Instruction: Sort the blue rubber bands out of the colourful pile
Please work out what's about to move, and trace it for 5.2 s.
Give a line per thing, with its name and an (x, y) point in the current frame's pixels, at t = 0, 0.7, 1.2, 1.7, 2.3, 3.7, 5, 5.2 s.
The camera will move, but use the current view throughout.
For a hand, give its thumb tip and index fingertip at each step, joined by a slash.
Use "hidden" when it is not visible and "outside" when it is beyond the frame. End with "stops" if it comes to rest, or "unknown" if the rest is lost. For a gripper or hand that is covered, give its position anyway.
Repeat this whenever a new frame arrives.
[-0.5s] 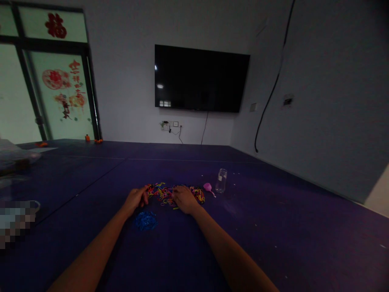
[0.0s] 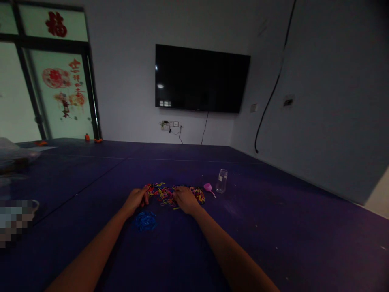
blue rubber band: hidden hidden (174, 192) (158, 190) (143, 211) hidden hidden hidden
left hand: (149, 186)/(148, 203) (150, 186)/(148, 203) (150, 186)/(148, 202) (160, 192)/(159, 194) (145, 203)/(143, 211) (157, 187)/(159, 189) (152, 185)/(152, 186) (150, 190)/(149, 191)
right hand: (173, 194)/(172, 197) (174, 195)/(172, 195) (175, 194)/(173, 193) (164, 204)/(159, 195) (177, 189)/(175, 184) (182, 191)/(179, 190) stops

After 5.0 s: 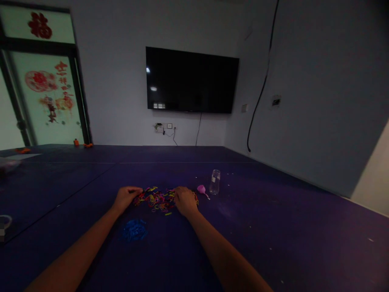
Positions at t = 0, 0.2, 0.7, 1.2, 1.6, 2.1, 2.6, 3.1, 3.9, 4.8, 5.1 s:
blue rubber band: hidden hidden hidden hidden hidden (148, 195) (136, 207) (133, 221) hidden hidden hidden
blue rubber band: hidden hidden hidden hidden hidden hidden hidden hidden hidden (155, 187) (145, 195)
left hand: (144, 190)/(144, 192) (141, 196)/(140, 197) (142, 193)/(143, 196) (141, 197)/(150, 197) (140, 199)/(150, 200) (141, 200)/(150, 203) (129, 203)/(137, 210) (128, 216)/(134, 223) (152, 191)/(157, 193) (155, 184)/(156, 187) (144, 193)/(146, 197)
right hand: (176, 195)/(172, 194) (176, 194)/(172, 194) (177, 194)/(172, 193) (176, 195)/(172, 194) (176, 195)/(172, 194) (176, 195)/(172, 194) (176, 195)/(172, 194) (176, 195)/(171, 194) (176, 194)/(171, 195) (183, 189)/(178, 184) (186, 188)/(182, 183)

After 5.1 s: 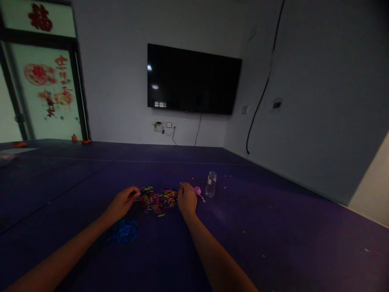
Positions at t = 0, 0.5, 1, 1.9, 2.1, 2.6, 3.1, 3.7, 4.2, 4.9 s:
blue rubber band: (139, 195) (129, 210) hidden hidden hidden hidden hidden hidden hidden hidden
left hand: (138, 193)/(140, 196) (128, 208)/(130, 210) (125, 208)/(127, 211) (126, 210)/(129, 218) (124, 208)/(127, 218) stops
right hand: (182, 188)/(178, 183) (177, 194)/(171, 188) (185, 191)/(180, 184) (177, 196)/(167, 188) (182, 192)/(176, 185) (175, 199)/(165, 191) (168, 202)/(160, 200) stops

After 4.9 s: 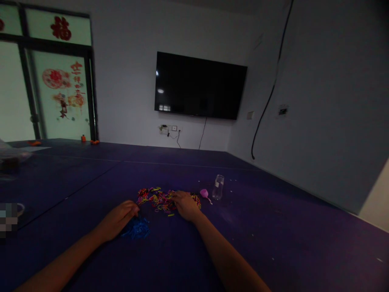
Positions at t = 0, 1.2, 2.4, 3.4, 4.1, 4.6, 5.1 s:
blue rubber band: hidden (174, 192) (145, 208) hidden hidden hidden hidden
left hand: (137, 209)/(138, 219) (137, 209)/(138, 219) (142, 217)/(145, 207) (142, 218)/(141, 223) stops
right hand: (175, 203)/(170, 202) (181, 198)/(171, 194) (152, 218)/(144, 212) (199, 192)/(194, 194) (190, 194)/(187, 197) (194, 192)/(187, 190) (193, 194)/(187, 195)

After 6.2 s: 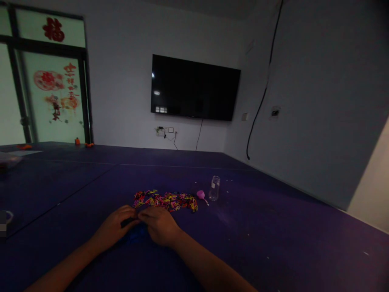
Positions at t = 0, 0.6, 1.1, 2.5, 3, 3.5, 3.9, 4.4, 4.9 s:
left hand: (141, 221)/(140, 223) (133, 218)/(127, 226) (136, 218)/(135, 220) stops
right hand: (147, 226)/(135, 220) (185, 196)/(179, 191) (171, 204)/(167, 199) (178, 202)/(174, 195) (186, 198)/(186, 197) (185, 199)/(184, 200) (183, 200)/(180, 200) (187, 197)/(184, 197) (181, 203)/(174, 202)

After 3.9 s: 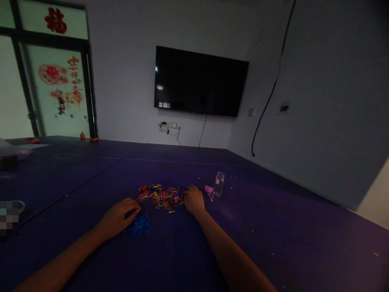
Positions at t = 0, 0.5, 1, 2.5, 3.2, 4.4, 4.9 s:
blue rubber band: hidden (185, 192) (180, 193) (145, 203) hidden hidden hidden
right hand: (186, 196)/(183, 195) (190, 193)/(187, 192) (184, 198)/(177, 197) (152, 215)/(145, 209) (178, 197)/(176, 188) (182, 195)/(178, 190) (193, 181)/(191, 181)

